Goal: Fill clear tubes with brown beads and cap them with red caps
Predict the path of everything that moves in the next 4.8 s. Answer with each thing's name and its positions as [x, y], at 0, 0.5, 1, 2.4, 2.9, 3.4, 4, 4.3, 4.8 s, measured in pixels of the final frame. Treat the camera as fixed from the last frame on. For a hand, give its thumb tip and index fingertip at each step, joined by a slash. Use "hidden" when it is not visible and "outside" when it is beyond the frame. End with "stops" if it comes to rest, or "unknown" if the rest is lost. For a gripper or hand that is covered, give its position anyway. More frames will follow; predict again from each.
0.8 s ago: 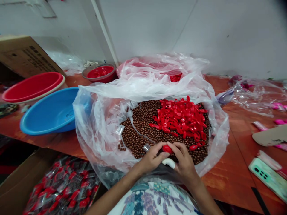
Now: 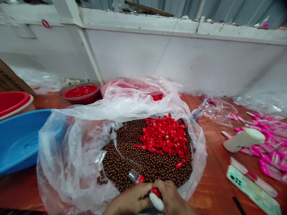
clear tube of brown beads: hidden hidden hidden hidden hidden [136, 169] [146, 173] [147, 170] [150, 167]
red plastic cap: hidden hidden hidden hidden hidden hidden hidden [161, 148] [163, 158]
left hand: [157, 202]/[157, 202] [161, 205]/[163, 204] [156, 205]/[159, 203] unknown
right hand: [154, 198]/[155, 194] [155, 203]/[156, 196] [157, 194]/[158, 191] [110, 120]/[105, 115] [107, 142]/[99, 140] [152, 150]/[146, 147] [152, 148]/[150, 147] [160, 149]/[159, 141] [166, 157]/[164, 150]

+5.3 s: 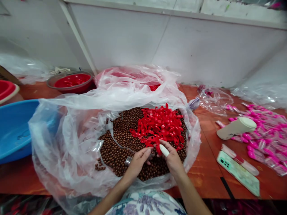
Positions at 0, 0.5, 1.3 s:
red plastic cap: [158, 149] [151, 150] [153, 149]
left hand: [151, 150]/[155, 149] [151, 150]/[153, 156] [149, 147]/[155, 146]
right hand: [161, 146]/[158, 141] [156, 156]/[150, 147] [151, 162]/[154, 145]

